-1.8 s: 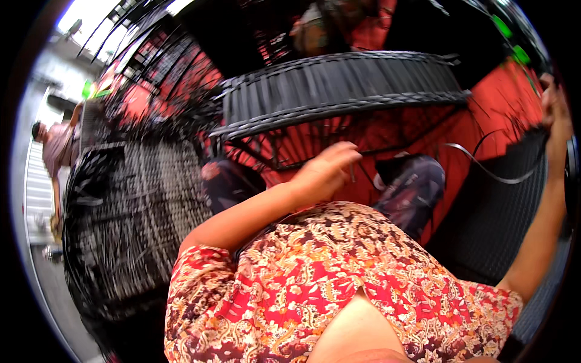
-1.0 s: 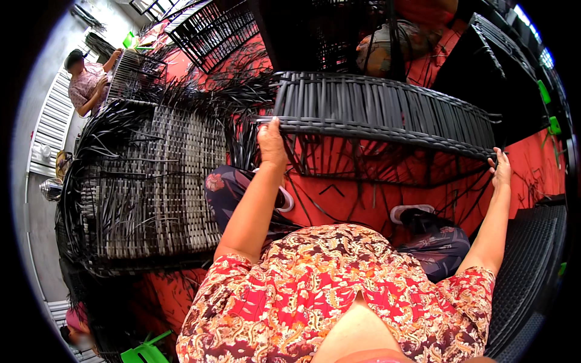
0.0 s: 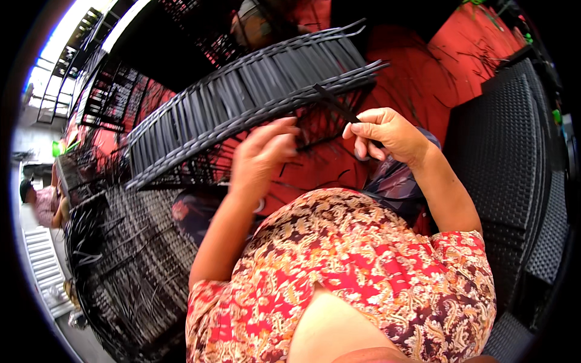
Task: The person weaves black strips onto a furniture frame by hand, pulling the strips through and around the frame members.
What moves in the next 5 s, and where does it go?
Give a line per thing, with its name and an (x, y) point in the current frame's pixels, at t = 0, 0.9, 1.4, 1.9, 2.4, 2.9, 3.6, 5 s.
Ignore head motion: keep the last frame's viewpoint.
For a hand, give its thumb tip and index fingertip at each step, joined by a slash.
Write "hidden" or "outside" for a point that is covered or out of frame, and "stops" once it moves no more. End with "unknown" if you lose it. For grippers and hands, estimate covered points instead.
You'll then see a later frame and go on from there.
black weaving strip: (363, 127) (364, 132) (436, 111) (369, 22) (341, 31) (332, 43) (345, 31) (320, 59)
left hand: (285, 134)/(291, 126) (334, 151)/(338, 164) (314, 105)/(315, 98) (323, 55)/(319, 55) (316, 60)/(315, 61) (312, 55)/(314, 54) (311, 53)/(316, 53) (316, 59)/(315, 62)
right hand: (355, 126)/(350, 137) (318, 150)/(312, 146) (452, 55)/(446, 60) (375, 22)/(374, 31) (346, 31)/(345, 37) (335, 43)/(339, 51) (355, 28)/(353, 36) (325, 57)/(327, 60)

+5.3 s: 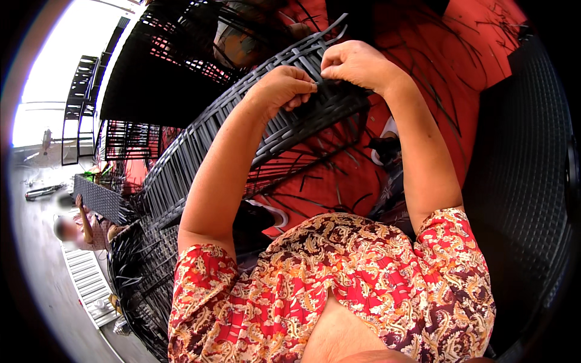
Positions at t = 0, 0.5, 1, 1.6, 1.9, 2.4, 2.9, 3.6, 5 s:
black weaving strip: (320, 80) (299, 80) (296, 77) (292, 77) (290, 75) (290, 75) (298, 84) (305, 87) (276, 89)
left hand: (316, 86)/(313, 91) (296, 82)/(293, 84) (293, 85)/(291, 94) (285, 80)/(284, 88) (280, 75)/(279, 82) (294, 78)/(290, 82) (287, 80)/(288, 81) (301, 92)/(296, 95) (268, 90)/(259, 100)
right hand: (327, 74)/(327, 74) (303, 78)/(315, 82) (303, 73)/(313, 78) (298, 77)/(312, 81) (297, 76)/(310, 80) (295, 73)/(304, 78) (306, 83)/(317, 84) (308, 86)/(311, 86) (280, 85)/(287, 95)

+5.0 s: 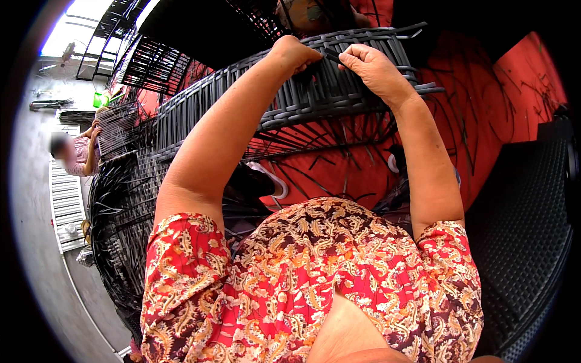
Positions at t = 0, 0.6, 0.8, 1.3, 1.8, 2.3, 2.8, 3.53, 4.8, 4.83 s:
black weaving strip: (332, 58) (328, 61) (336, 67) (330, 82) (307, 77) (308, 71) (306, 70) (308, 71) (310, 90) (310, 90)
left hand: (322, 56)/(309, 63) (321, 65)/(323, 70) (315, 66)/(325, 70) (328, 83)/(323, 87) (304, 80)/(302, 82) (303, 78)/(290, 86) (295, 62)/(292, 65) (282, 58)/(288, 61) (306, 94)/(308, 88) (307, 94)/(308, 90)
right hand: (340, 56)/(343, 68) (337, 59)/(342, 70) (345, 63)/(351, 68) (335, 77)/(339, 77) (311, 80)/(314, 81) (315, 74)/(325, 86) (314, 74)/(322, 87) (316, 72)/(325, 86) (315, 88)/(319, 87) (315, 89)/(320, 87)

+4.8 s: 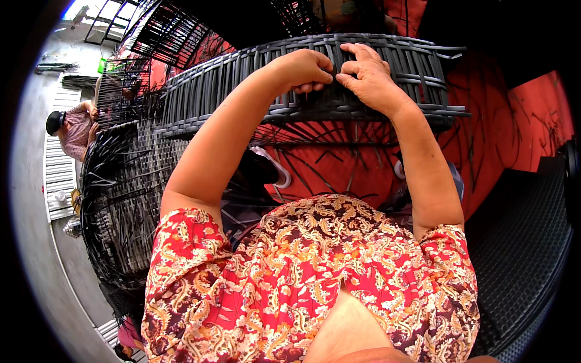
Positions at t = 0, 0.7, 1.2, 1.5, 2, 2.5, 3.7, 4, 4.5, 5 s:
black weaving strip: (334, 77) (320, 74) (318, 66) (325, 70) (340, 84) (347, 82) (333, 72) (333, 69) (333, 78) (339, 79)
left hand: (330, 81)/(331, 77) (313, 76)/(314, 76) (312, 68)/(306, 74) (305, 67)/(305, 70) (334, 90)/(336, 89) (334, 89)/(332, 90) (320, 65)/(318, 72) (325, 59)/(317, 67) (315, 69)/(317, 72) (315, 69)/(326, 68)
right hand: (340, 77)/(344, 76) (325, 72)/(328, 78) (324, 63)/(326, 70) (328, 67)/(335, 76) (343, 87)/(348, 87) (352, 81)/(352, 76) (341, 75)/(345, 78) (340, 75)/(344, 78) (341, 78)/(346, 80) (345, 78)/(348, 81)

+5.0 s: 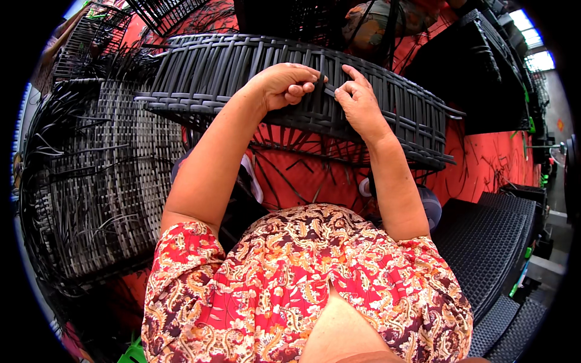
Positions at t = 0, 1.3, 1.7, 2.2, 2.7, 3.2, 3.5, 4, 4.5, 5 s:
black weaving strip: (330, 91) (310, 74) (311, 73) (312, 81) (305, 87) (301, 82) (281, 79) (290, 71) (291, 70) (293, 66)
left hand: (314, 76)/(322, 78) (293, 70)/(292, 75) (299, 70)/(294, 76) (297, 67)/(303, 67) (297, 89)/(297, 89) (282, 79)/(283, 81) (272, 69)/(276, 67) (280, 70)/(274, 77) (284, 79)/(275, 76) (282, 65)/(281, 61)
right hand: (337, 92)/(337, 95) (318, 76)/(318, 87) (319, 75)/(319, 87) (314, 79)/(315, 86) (308, 86)/(314, 86) (310, 82)/(312, 75) (289, 81)/(291, 77) (296, 76)/(303, 79) stops

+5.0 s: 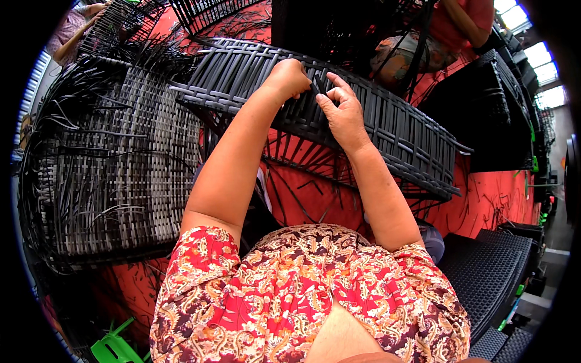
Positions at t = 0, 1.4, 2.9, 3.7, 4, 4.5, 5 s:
black weaving strip: (316, 89) (316, 87) (306, 105) (288, 90) (299, 82) stops
left hand: (306, 86)/(305, 82) (308, 74)/(301, 79) (299, 106)/(304, 104) (283, 93)/(287, 91) (282, 81)/(280, 82) (288, 90)/(278, 91) (291, 88)/(285, 89)
right hand: (318, 98)/(323, 101) (316, 99)/(323, 103) (312, 106)/(315, 103) (295, 95)/(297, 88) (305, 87)/(304, 94) stops

